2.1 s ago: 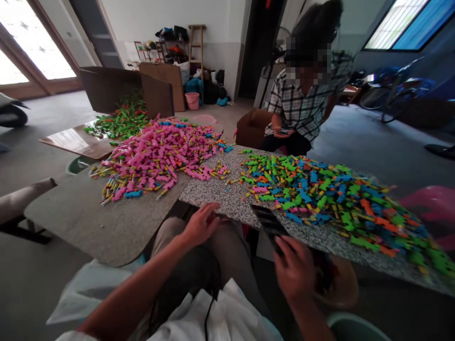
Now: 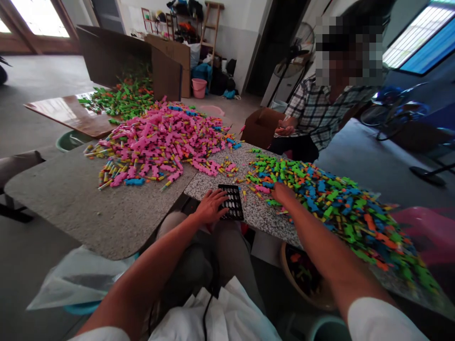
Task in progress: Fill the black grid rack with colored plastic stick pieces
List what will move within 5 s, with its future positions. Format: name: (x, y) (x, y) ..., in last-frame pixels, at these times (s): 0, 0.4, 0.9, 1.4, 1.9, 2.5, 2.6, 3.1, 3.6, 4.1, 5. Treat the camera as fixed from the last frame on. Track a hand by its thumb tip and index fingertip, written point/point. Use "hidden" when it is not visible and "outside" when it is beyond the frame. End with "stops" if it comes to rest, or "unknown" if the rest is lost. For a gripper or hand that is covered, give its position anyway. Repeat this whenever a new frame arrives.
black grid rack: (230, 202) (229, 202) (228, 203) (227, 204) (215, 199) (204, 195) (204, 196) (203, 199) (196, 192) stops
pink plastic stick piece: hidden (258, 179) (229, 176) (224, 172) (183, 168) stops
pink plastic stick piece: hidden hidden hidden hidden hidden (217, 159) (212, 166) (197, 175) (188, 172) stops
left hand: (228, 210)/(230, 198) (227, 210)/(227, 197) (226, 210)/(225, 198) (225, 211)/(223, 199) (213, 206)/(211, 197) (201, 204)/(199, 193) (201, 204)/(199, 193) (201, 205)/(200, 193) (192, 200)/(191, 190) stops

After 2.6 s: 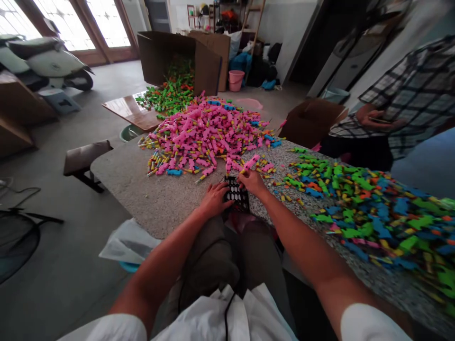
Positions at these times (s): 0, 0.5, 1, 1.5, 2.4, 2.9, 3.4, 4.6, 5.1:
black grid rack: (237, 193) (236, 197) (229, 188) stops
pink plastic stick piece: (250, 164) (233, 171) (224, 168) stops
pink plastic stick piece: hidden hidden hidden (245, 177) (242, 171) (231, 173) stops
pink plastic stick piece: hidden hidden hidden hidden hidden (269, 176) (267, 176) (247, 180) (239, 182)
left hand: (233, 202)/(232, 190) (233, 202)/(233, 190) (225, 195)/(224, 185) stops
right hand: (240, 175)/(238, 179) (231, 183)/(231, 182) (238, 165)/(239, 165) (252, 171)/(247, 170) (231, 183)/(230, 182) (227, 185)/(226, 185) (267, 173)/(263, 172) (233, 190)/(233, 193) (231, 192)/(231, 191)

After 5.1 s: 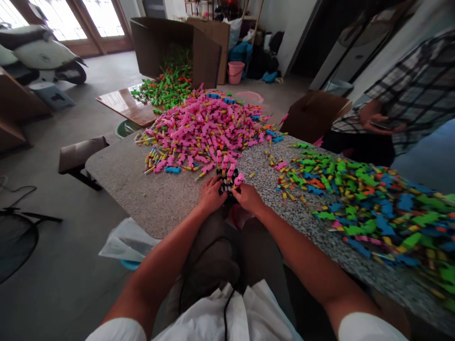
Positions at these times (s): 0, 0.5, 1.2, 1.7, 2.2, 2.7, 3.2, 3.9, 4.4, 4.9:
black grid rack: (228, 187) (230, 186) (230, 185) (230, 185) (231, 185) (231, 185) (231, 186) (239, 188) (252, 192) (252, 192)
pink plastic stick piece: hidden hidden (279, 168) (279, 168) (268, 177) (246, 186) (240, 185) (244, 196) stops
left hand: (224, 191)/(225, 181) (224, 192)/(224, 181) (224, 191)/(224, 181) (224, 190)/(224, 181) (224, 190)/(225, 180) (226, 190)/(226, 179) (225, 190)/(224, 178) (228, 192)/(233, 186) (239, 195)/(243, 192) (238, 196)/(245, 187)
right hand: (231, 189)/(231, 188) (235, 163)/(235, 164) (279, 169)/(280, 168) (274, 171)/(275, 170) (254, 189)/(251, 187) (240, 198)/(237, 193) (244, 192)/(239, 191) (298, 174)/(297, 175) (298, 182)/(295, 180) (301, 184)/(298, 181)

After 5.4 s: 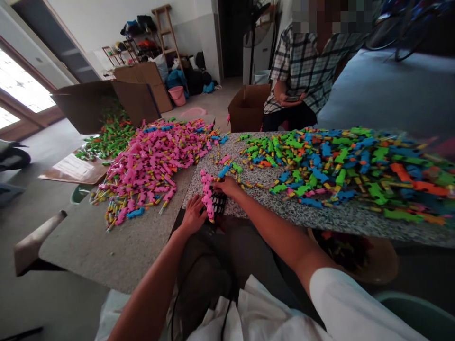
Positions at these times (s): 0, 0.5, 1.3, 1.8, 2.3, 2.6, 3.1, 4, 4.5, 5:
blue plastic stick piece: (224, 171) (212, 175) (209, 175) stops
blue plastic stick piece: hidden hidden hidden hidden hidden (262, 174) (218, 182) (211, 183) (208, 181) (208, 181)
right hand: (212, 184)/(212, 183) (211, 185)/(212, 185) (209, 187)/(211, 187) (283, 170)/(284, 170) unknown

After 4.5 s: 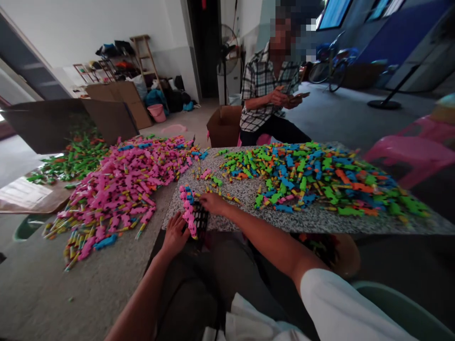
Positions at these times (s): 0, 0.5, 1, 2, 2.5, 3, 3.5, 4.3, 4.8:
blue plastic stick piece: hidden hidden hidden (211, 231) (193, 252) (174, 274) (141, 285) (147, 283) (146, 285)
thin yellow stick insert: hidden hidden hidden hidden hidden hidden (194, 257) (172, 285) (169, 295)
left hand: (188, 226)/(191, 216) (188, 226)/(192, 220) (188, 227)/(192, 219) (206, 246)/(209, 226) unknown
right hand: (205, 198)/(204, 200) (239, 176)/(238, 174) unknown

